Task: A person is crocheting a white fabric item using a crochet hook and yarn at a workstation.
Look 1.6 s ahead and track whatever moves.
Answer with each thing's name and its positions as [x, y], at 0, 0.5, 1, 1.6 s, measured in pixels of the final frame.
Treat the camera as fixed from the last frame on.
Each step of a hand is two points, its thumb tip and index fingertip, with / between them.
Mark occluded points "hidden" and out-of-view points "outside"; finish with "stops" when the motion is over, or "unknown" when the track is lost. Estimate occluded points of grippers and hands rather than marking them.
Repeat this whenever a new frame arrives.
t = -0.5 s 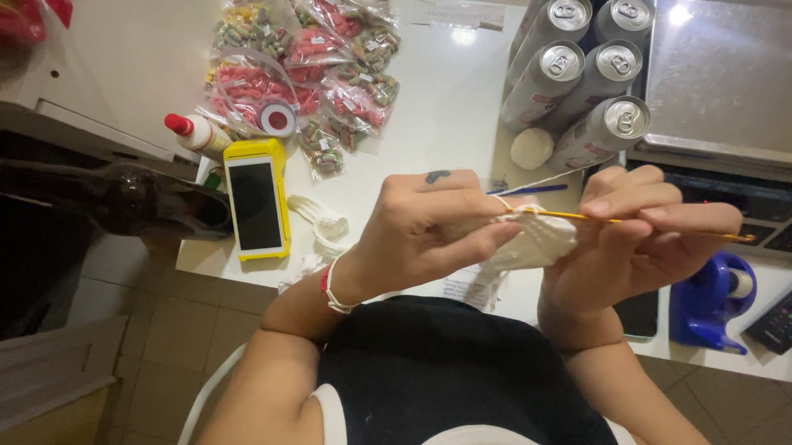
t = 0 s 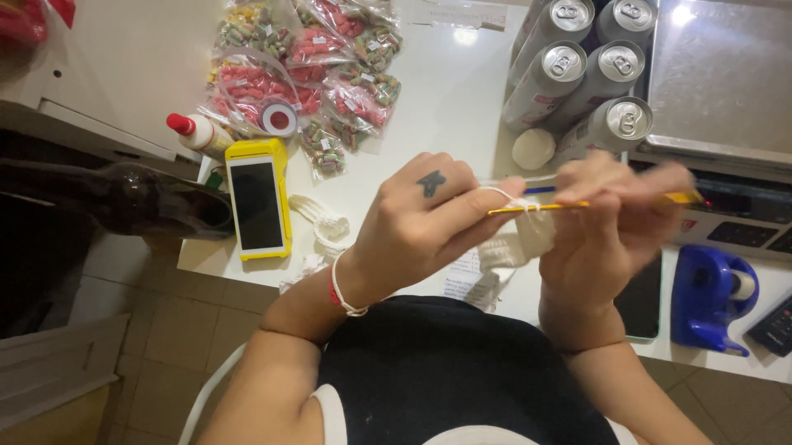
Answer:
gold crochet hook: [594, 204] [534, 225] [615, 196] [535, 178]
white crocheted fabric piece with yarn: [517, 239] [509, 246] [506, 250] [492, 249]
left hand: [513, 208]/[519, 185] [514, 216]/[524, 183] [503, 238]/[503, 235] [493, 226]/[484, 216]
right hand: [601, 194]/[622, 203] [541, 244]/[549, 259] [621, 195]/[633, 188] [548, 167]/[558, 178]

